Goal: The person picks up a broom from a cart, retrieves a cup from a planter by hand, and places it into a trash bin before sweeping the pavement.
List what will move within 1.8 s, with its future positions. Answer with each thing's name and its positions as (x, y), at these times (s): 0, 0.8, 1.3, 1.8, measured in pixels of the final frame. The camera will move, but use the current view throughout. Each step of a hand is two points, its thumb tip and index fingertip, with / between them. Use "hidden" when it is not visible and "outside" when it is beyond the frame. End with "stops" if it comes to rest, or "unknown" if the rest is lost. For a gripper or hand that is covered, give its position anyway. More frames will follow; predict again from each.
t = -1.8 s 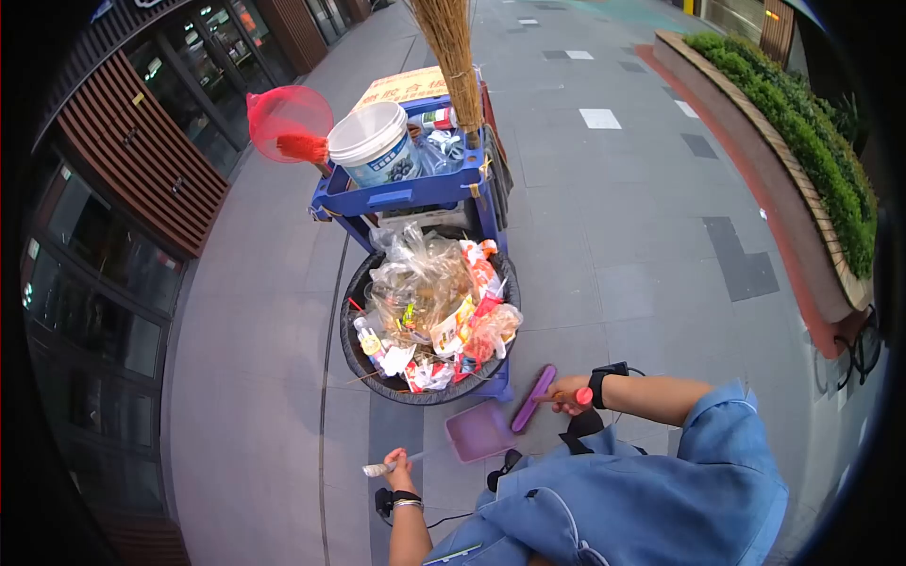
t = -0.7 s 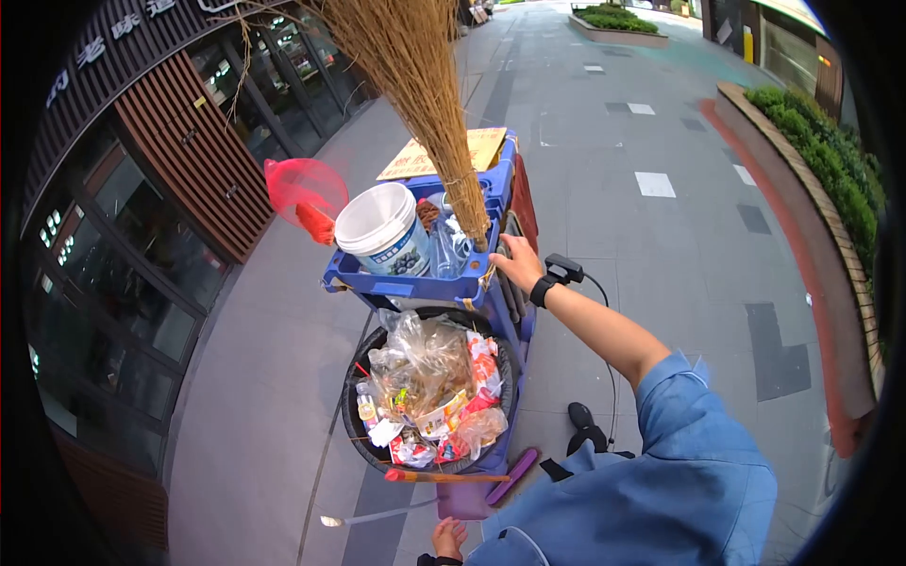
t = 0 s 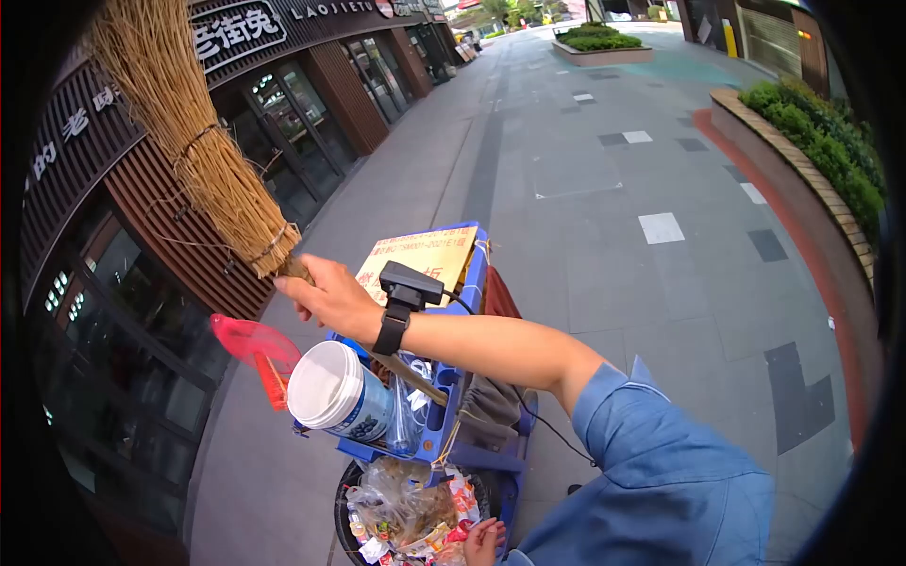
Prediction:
large straw broom with bamboo handle: (262, 243) (303, 228) (378, 28) (642, 132)
left hand: (494, 528)/(495, 521) (431, 384)/(429, 386) (446, 298)/(443, 290) (581, 388)/(573, 394)
right hand: (282, 282)/(295, 290) (211, 98)/(225, 90) (381, 41)/(382, 65) (622, 209)/(623, 219)

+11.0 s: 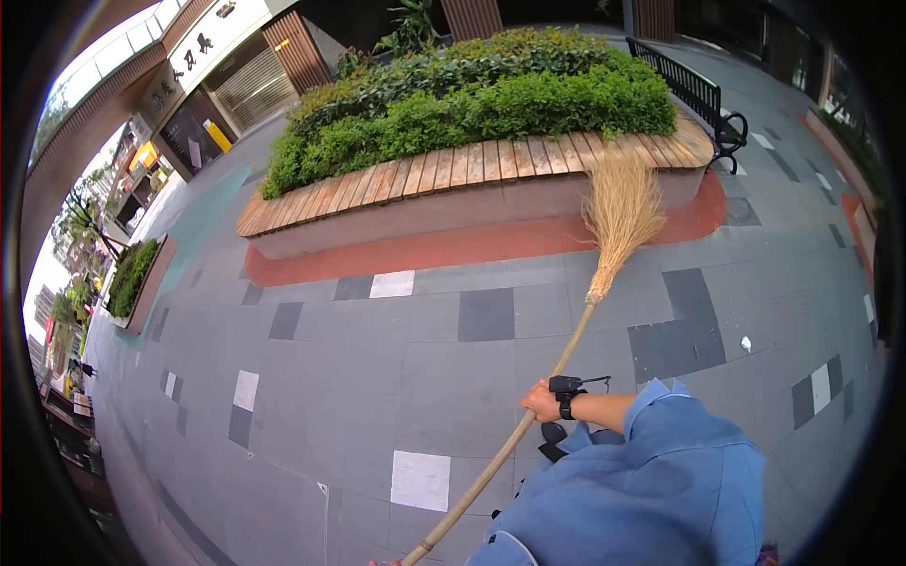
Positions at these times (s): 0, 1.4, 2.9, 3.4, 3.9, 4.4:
large straw broom with bamboo handle: hidden (435, 240) (485, 153) (505, 130) (515, 132) (482, 139)

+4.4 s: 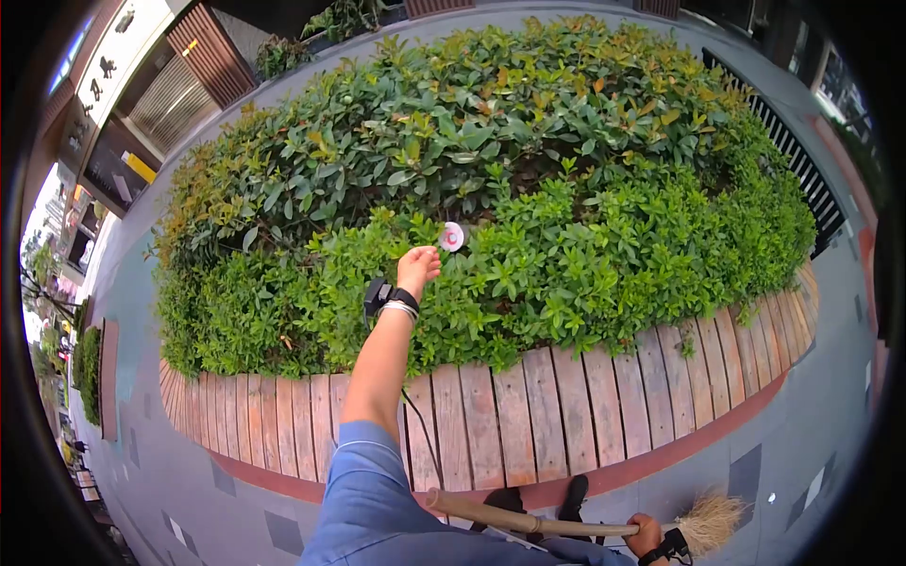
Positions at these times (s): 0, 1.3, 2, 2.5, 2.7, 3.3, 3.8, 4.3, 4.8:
large straw broom with bamboo handle: (616, 531) (580, 498) (664, 508) outside outside outside hidden hidden hidden
clear plastic cup with pink-white lid: (452, 236) (442, 247) (499, 392) (606, 446) (638, 459) (714, 547) (767, 558) hidden hidden
left hand: (430, 251)/(433, 249) (438, 244)/(414, 234) (420, 376)/(432, 379) unknown
right hand: (624, 530)/(629, 528) (592, 495)/(593, 494) (612, 496)/(615, 489) unknown

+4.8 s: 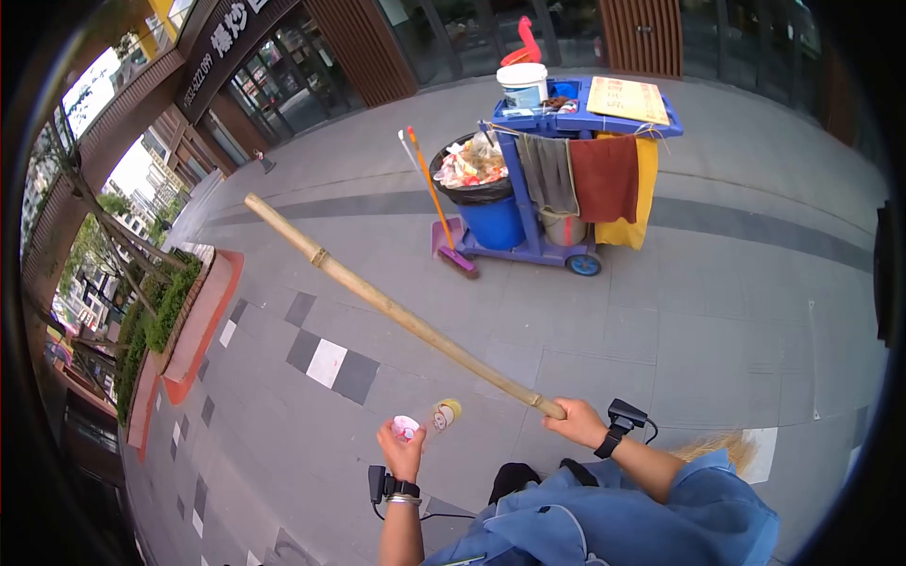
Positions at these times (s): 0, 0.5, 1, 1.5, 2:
large straw broom with bamboo handle: (531, 399) (558, 267) (570, 239) (573, 241) (556, 256)
clear plastic cup with pink-white lid: (429, 420) (424, 221) (436, 165) (445, 156) (459, 171)
left hand: (422, 430)/(393, 423) (422, 226)/(401, 219) (437, 167)/(420, 161) (449, 160)/(434, 153) (462, 172)/(454, 165)
right hand: (544, 426)/(552, 422) (569, 291)/(576, 291) (582, 253)/(585, 253) (588, 251)/(588, 249) (568, 256)/(568, 253)

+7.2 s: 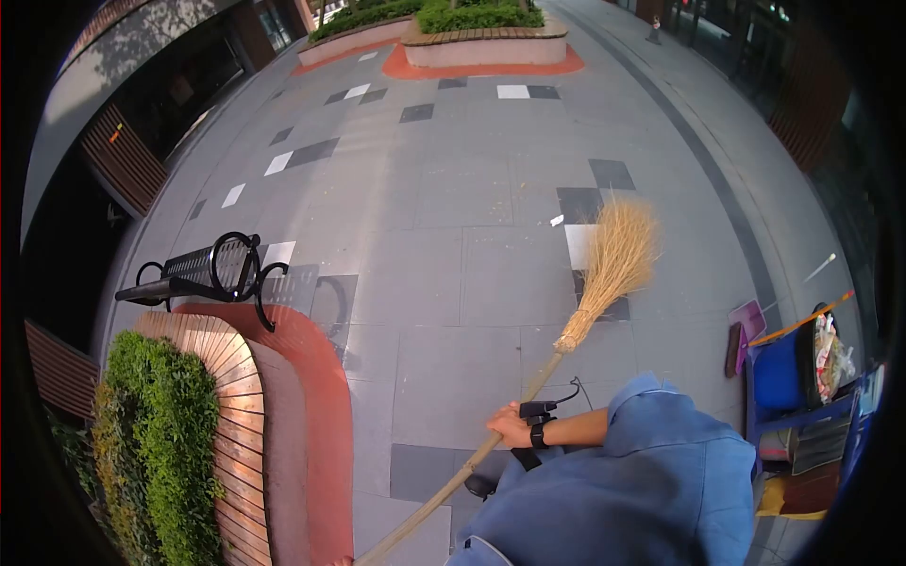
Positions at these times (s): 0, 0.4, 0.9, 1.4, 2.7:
large straw broom with bamboo handle: (538, 382) (586, 473) (577, 471) (513, 391) (539, 442)
left hand: outside (274, 420)/(288, 435) (285, 449)/(300, 469) (251, 536)/(257, 540) (340, 468)/(353, 481)
right hand: (501, 433)/(497, 433) (522, 474)/(521, 472) (519, 473)/(515, 470) (465, 421)/(462, 421) (554, 427)/(556, 426)

